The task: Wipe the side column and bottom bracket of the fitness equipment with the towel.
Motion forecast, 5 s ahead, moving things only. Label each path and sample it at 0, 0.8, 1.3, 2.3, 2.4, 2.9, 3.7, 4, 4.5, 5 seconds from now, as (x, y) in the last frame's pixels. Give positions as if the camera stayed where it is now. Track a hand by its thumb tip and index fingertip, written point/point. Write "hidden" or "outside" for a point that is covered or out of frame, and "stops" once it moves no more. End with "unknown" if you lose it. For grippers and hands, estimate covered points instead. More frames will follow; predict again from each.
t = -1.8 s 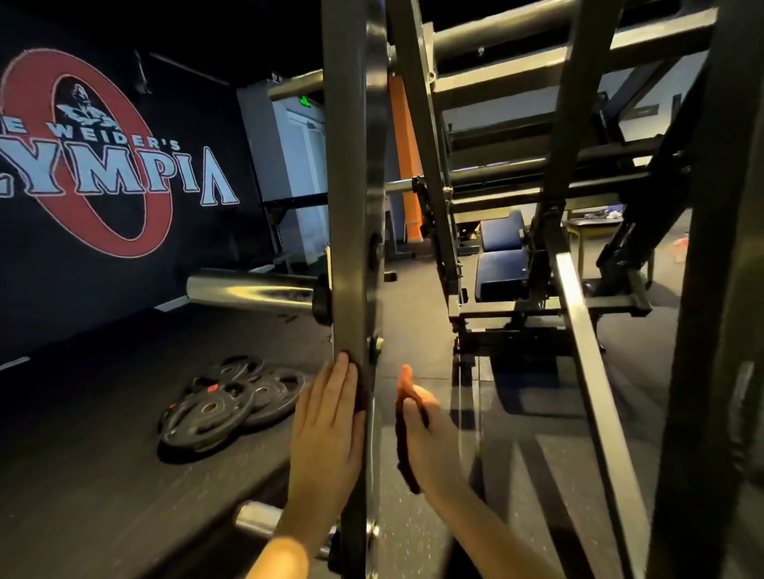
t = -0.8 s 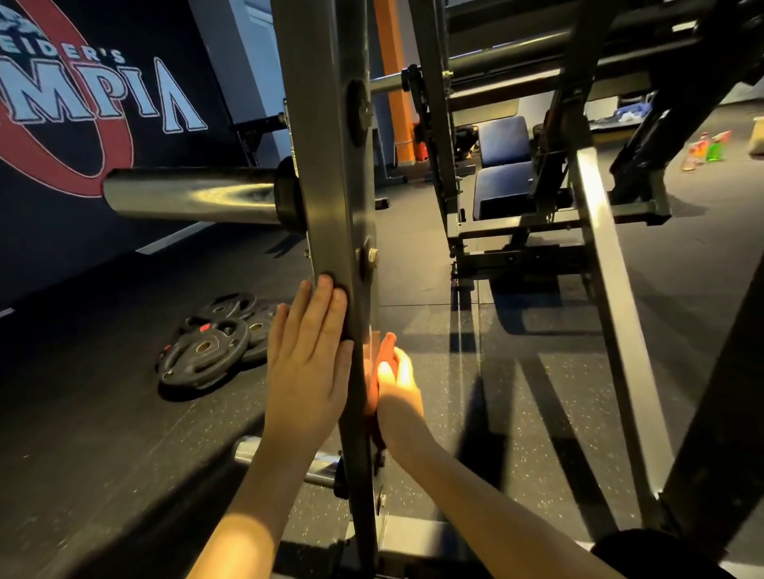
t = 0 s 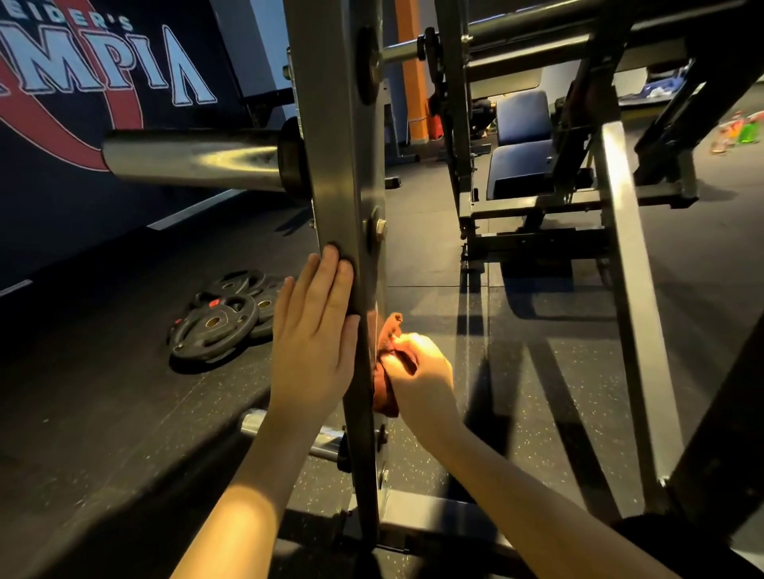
reddish-brown towel: (387, 364) (390, 348) (384, 310) (386, 416) (384, 425) (385, 392) (394, 380) (388, 370) (382, 341) (384, 378)
left hand: (348, 307)/(339, 255) (348, 308)/(338, 254) (348, 310)/(341, 255) (350, 310)/(340, 254) (351, 312)/(341, 256) (347, 419)/(351, 350) (348, 411)/(350, 350) stops
right hand: (388, 352)/(381, 351) (388, 332)/(384, 324) (379, 315)/(375, 298) (387, 403)/(381, 400) (388, 406)/(380, 410) (387, 386)/(379, 386) (386, 371)/(393, 356) (385, 371)/(377, 362) (375, 359)/(361, 353) (374, 391)/(369, 372)

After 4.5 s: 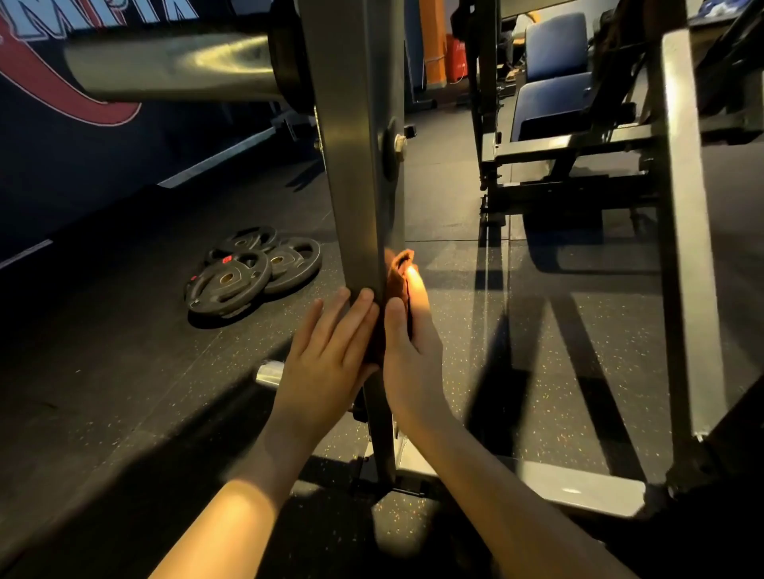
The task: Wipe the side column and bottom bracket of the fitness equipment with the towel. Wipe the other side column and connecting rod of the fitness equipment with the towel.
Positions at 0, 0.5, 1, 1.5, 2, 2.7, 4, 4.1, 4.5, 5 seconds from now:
reddish-brown towel: (400, 286) (401, 328) (401, 338) (400, 360) (400, 351) (522, 443) (530, 474) (536, 473) (531, 469) (547, 469)
left hand: (364, 357)/(366, 296) (361, 361)/(364, 297) (363, 358)/(365, 297) (365, 359)/(364, 297) (364, 361)/(364, 296) (475, 474)/(474, 430) (501, 503)/(492, 464) stops
right hand: (392, 307)/(377, 300) (391, 341)/(386, 322) (389, 348)/(393, 323) (393, 364)/(396, 339) (392, 362)/(394, 334) (521, 447)/(529, 433) (525, 485)/(527, 463) (545, 483)/(548, 465) (535, 469)/(530, 452) (554, 475)/(565, 467)

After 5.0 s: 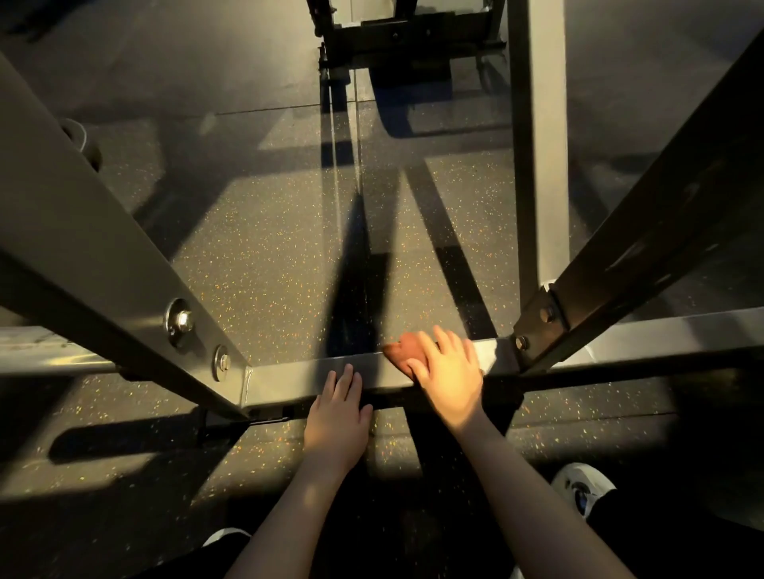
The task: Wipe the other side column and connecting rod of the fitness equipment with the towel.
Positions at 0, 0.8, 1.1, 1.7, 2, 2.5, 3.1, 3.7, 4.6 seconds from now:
reddish-brown towel: (409, 353) (398, 363) (408, 361) (402, 365) (411, 365) (400, 364) (400, 368) (402, 332) (404, 365)
left hand: (367, 398)/(354, 366) (367, 398)/(354, 366) (367, 397)/(354, 365) (367, 397)/(354, 365) (366, 392)/(355, 363) (423, 392)/(406, 371) (385, 340)/(382, 322) (359, 316)/(361, 316) (360, 344)/(358, 338)
right hand: (416, 358)/(426, 345) (406, 381)/(412, 355) (412, 381)/(424, 362) (403, 394)/(406, 372) (420, 379)/(450, 361) (404, 375)/(417, 364) (409, 362)/(414, 360) (441, 320)/(422, 316) (440, 342)/(447, 340)

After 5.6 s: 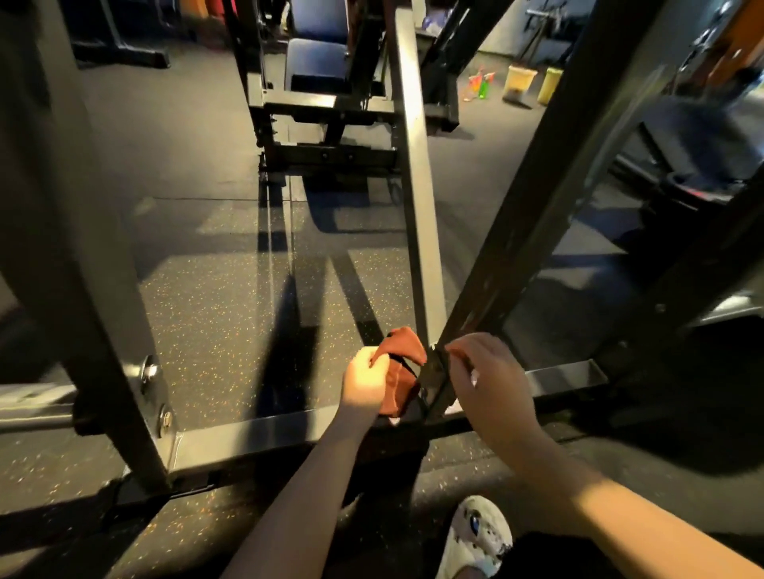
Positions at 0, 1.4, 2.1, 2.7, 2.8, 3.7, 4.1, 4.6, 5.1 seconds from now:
reddish-brown towel: (398, 370) (459, 298) (452, 302) (450, 313) (463, 283) (473, 247) (504, 192) (502, 194) (538, 175)
left hand: (387, 357)/(395, 359) (476, 306)/(471, 290) (467, 304)/(466, 286) (455, 314)/(458, 304) (477, 284)/(481, 269) (479, 258)/(484, 247) (537, 205)/(526, 188) (523, 209)/(521, 197) (565, 182)/(551, 134)
right hand: (450, 355)/(444, 349) (545, 284)/(540, 259) (547, 287)/(543, 258) (539, 298)/(541, 259) (541, 294)/(542, 255) (573, 265)/(566, 221) (563, 234)/(579, 195) stops

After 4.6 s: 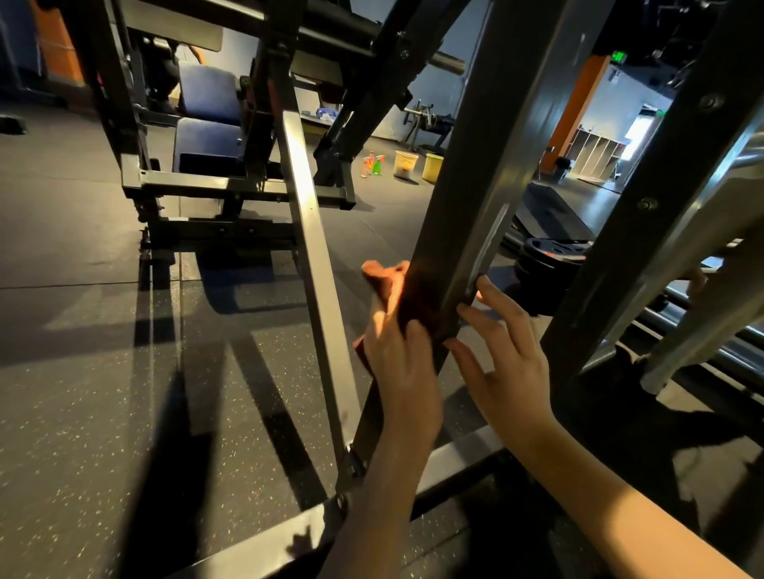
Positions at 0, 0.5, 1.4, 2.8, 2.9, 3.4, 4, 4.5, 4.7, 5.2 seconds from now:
reddish-brown towel: (394, 298) (423, 291) (412, 284) outside outside outside outside outside (518, 10) (428, 175)
left hand: (415, 316)/(412, 298) (447, 297)/(428, 253) (437, 299)/(424, 253) outside outside outside outside outside (518, 16)/outside (461, 83)/(454, 47)
right hand: (454, 339)/(462, 300) (456, 341)/(461, 304) (460, 340)/(457, 305) (604, 35)/outside (584, 64)/outside (597, 77)/outside (587, 91)/outside (581, 99)/outside (571, 105)/outside (466, 224)/(457, 177)

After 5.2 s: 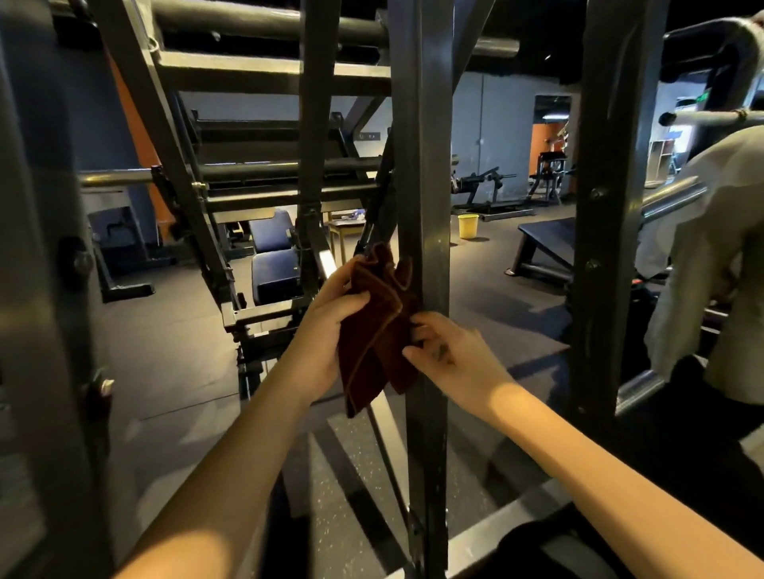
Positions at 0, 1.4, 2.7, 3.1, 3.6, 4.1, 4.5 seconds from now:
reddish-brown towel: (377, 328) (408, 359) (422, 240) (428, 168) (428, 158) (432, 240) (427, 223)
left hand: (374, 293)/(377, 265) (398, 340)/(405, 335) (420, 205)/(412, 212) (370, 215)/(403, 200) (386, 199)/(409, 200) (405, 197)/(416, 194) (419, 207)/(407, 196)
right hand: (405, 348)/(400, 318) (416, 338)/(413, 337) (423, 258)/(436, 212) (433, 191)/(445, 145) (436, 170)/(448, 120) (431, 256)/(445, 212) (433, 234)/(449, 187)

